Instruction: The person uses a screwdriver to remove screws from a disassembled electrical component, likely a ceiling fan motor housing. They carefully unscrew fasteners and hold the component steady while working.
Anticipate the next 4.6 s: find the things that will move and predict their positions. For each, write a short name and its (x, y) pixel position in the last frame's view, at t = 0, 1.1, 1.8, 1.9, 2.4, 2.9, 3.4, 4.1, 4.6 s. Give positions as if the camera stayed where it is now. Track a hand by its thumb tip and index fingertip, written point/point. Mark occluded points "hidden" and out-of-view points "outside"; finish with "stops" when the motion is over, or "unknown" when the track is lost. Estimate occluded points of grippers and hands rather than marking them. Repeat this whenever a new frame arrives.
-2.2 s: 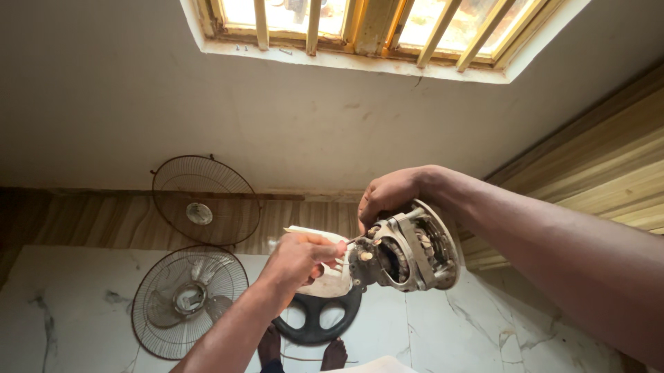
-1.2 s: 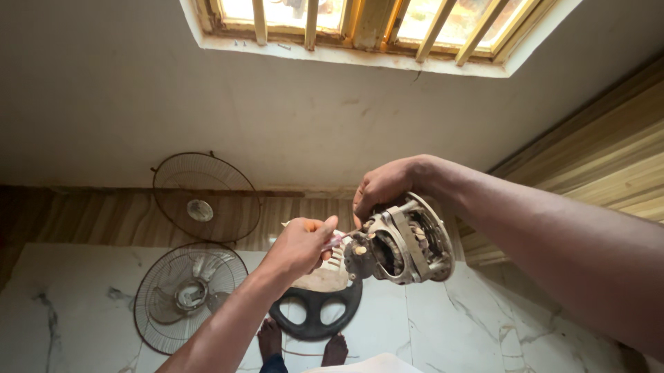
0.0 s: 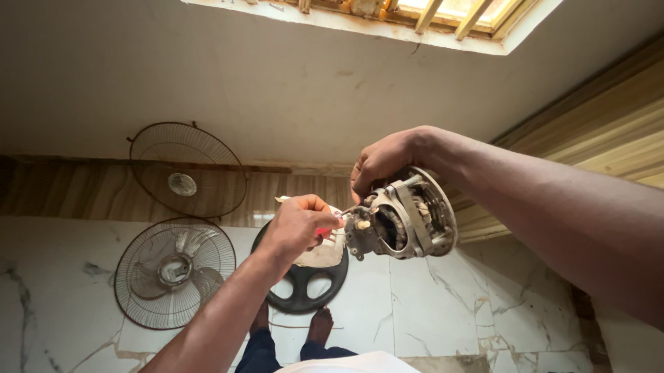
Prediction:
left hand: (338, 220)/(331, 225) (333, 211)/(337, 229) (332, 221)/(325, 219) (331, 215)/(329, 227) (332, 211)/(336, 229) (335, 207)/(337, 229) (334, 205)/(331, 228) (332, 214)/(331, 224) (337, 217)/(331, 230)

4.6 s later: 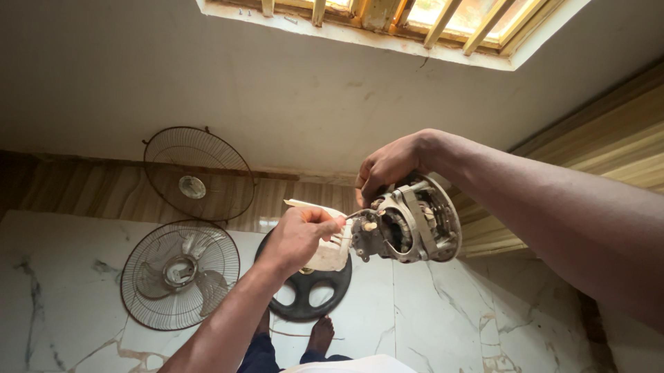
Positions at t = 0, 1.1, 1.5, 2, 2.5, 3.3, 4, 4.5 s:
red-handled screwdriver: (340, 220) (338, 229) (331, 205) (342, 201) (347, 200) (347, 203) stops
metal fan motor: (413, 221) (410, 229) (408, 229) (408, 235) (400, 239) stops
left hand: (341, 223)/(335, 236) (335, 218)/(343, 239) (345, 209)/(346, 224) (358, 212)/(352, 220) (350, 212)/(352, 226) (352, 214)/(351, 224) (360, 217)/(349, 225) (353, 219)/(350, 230)
right hand: (366, 204)/(369, 210) (363, 211)/(363, 218) (362, 173)/(363, 200) (402, 209)/(390, 184) (392, 212)/(385, 193) (390, 215)/(386, 196) stops

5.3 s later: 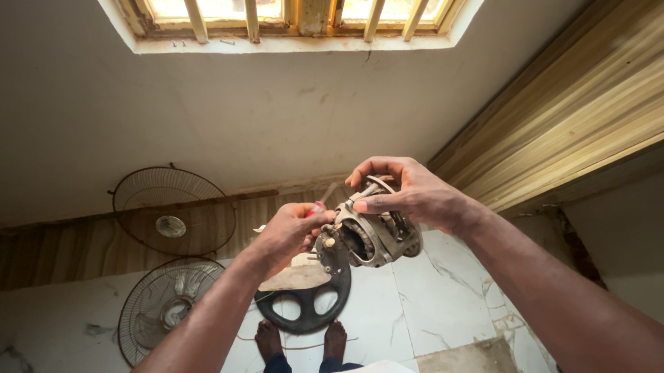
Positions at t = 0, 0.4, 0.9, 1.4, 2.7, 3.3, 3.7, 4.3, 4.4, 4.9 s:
red-handled screwdriver: (317, 207) (318, 212) (318, 211) (320, 214) (287, 194) (309, 172) (352, 186) (300, 241) (297, 249) (286, 268)
metal fan motor: (371, 228) (373, 232) (372, 231) (371, 229) (380, 225) (388, 233) stops
long silver screw: (337, 212) (336, 219) (334, 218) (337, 219) (310, 191) (327, 156) (372, 177) (345, 229) (340, 243) (333, 268)
bunch of silver screws: hidden hidden hidden hidden hidden hidden hidden (337, 246) (338, 254) (325, 276)
left hand: (331, 215)/(328, 225) (331, 219)/(328, 228) (332, 219)/(328, 229) (333, 220)/(332, 232) (296, 197)/(301, 209) (309, 158)/(325, 177) (359, 167)/(372, 179) (280, 210)/(341, 182) (275, 220)/(337, 184) (269, 245)/(329, 199)
right hand: (359, 208)/(354, 190) (357, 211)/(353, 193) (359, 211)/(353, 193) (360, 211)/(357, 192) (367, 206)/(356, 182) (422, 139)/(411, 132) (388, 173)/(374, 159) (361, 228)/(359, 214) (346, 248)/(350, 233) (384, 271)/(367, 261)

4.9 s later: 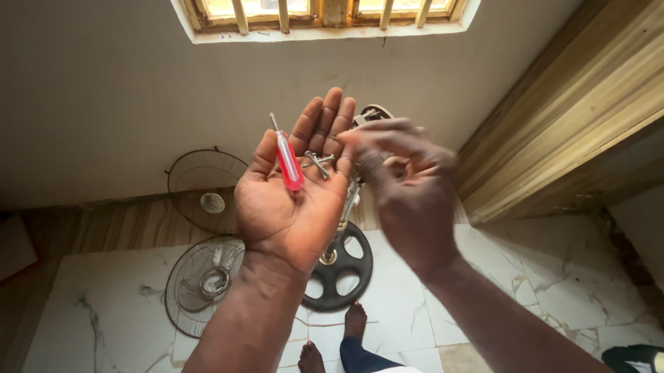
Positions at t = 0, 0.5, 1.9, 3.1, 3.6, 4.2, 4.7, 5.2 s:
red-handled screwdriver: (285, 155) (272, 168) (341, 206) stops
metal fan motor: (368, 126) (368, 126) (367, 147) stops
long silver screw: (323, 160) (304, 178) hidden hidden hidden hidden hidden hidden
bunch of silver screws: (316, 166) (299, 190) hidden hidden hidden hidden hidden hidden
left hand: (272, 132)/(319, 100) (258, 151)/(300, 123) (347, 207)/(353, 206) (350, 207)/(353, 199) (345, 208)/(349, 204) (344, 207)/(348, 199) (340, 205)/(348, 192) (335, 210)/(348, 203)
right hand: (358, 147)/(346, 142) (433, 131)/(421, 134) (382, 183)/(376, 182) (381, 177)/(369, 180) stops

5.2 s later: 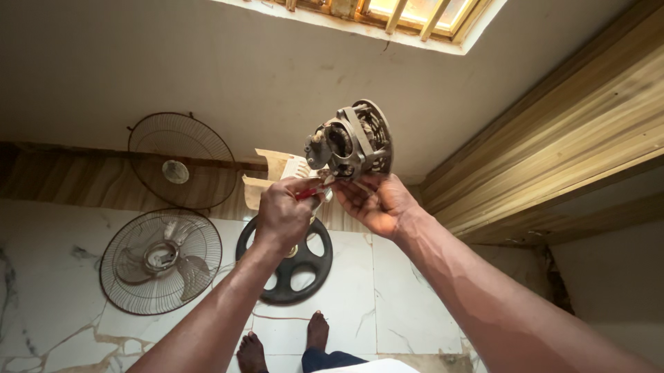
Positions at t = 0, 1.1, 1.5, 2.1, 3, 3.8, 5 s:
left hand: (308, 197)/(323, 192) (317, 181)/(321, 208) (323, 201)/(315, 201) (315, 193)/(308, 193) (314, 183)/(318, 200) (318, 185)/(311, 193) (326, 200)/(317, 195)
right hand: (360, 170)/(348, 171) (353, 174)/(339, 180) (354, 176)/(340, 179) (351, 176)/(343, 178) (351, 177)/(342, 182) (350, 188)/(349, 177) (345, 185)/(350, 182)

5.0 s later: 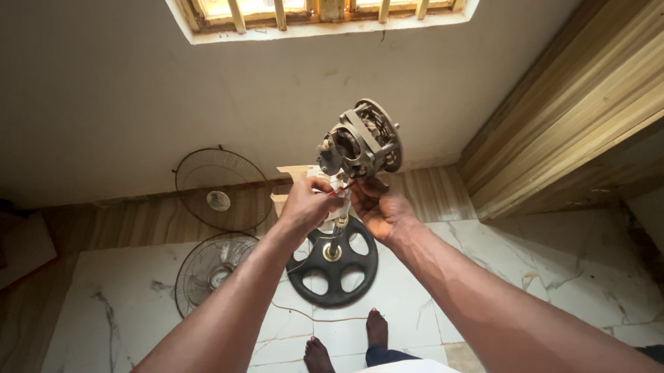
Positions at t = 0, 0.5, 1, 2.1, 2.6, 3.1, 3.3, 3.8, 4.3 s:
left hand: (345, 198)/(337, 196) (334, 186)/(337, 200) (338, 192)/(332, 199) (335, 191)/(334, 199) (338, 188)/(334, 200) (341, 199)/(334, 200) (335, 196)/(338, 205) (329, 186)/(331, 202) (332, 199)/(324, 196)
right hand: (363, 180)/(368, 177) (364, 183)/(365, 176) (364, 185)/(369, 178) (379, 187)/(370, 181) (378, 184)/(367, 182) (367, 186)/(364, 180) stops

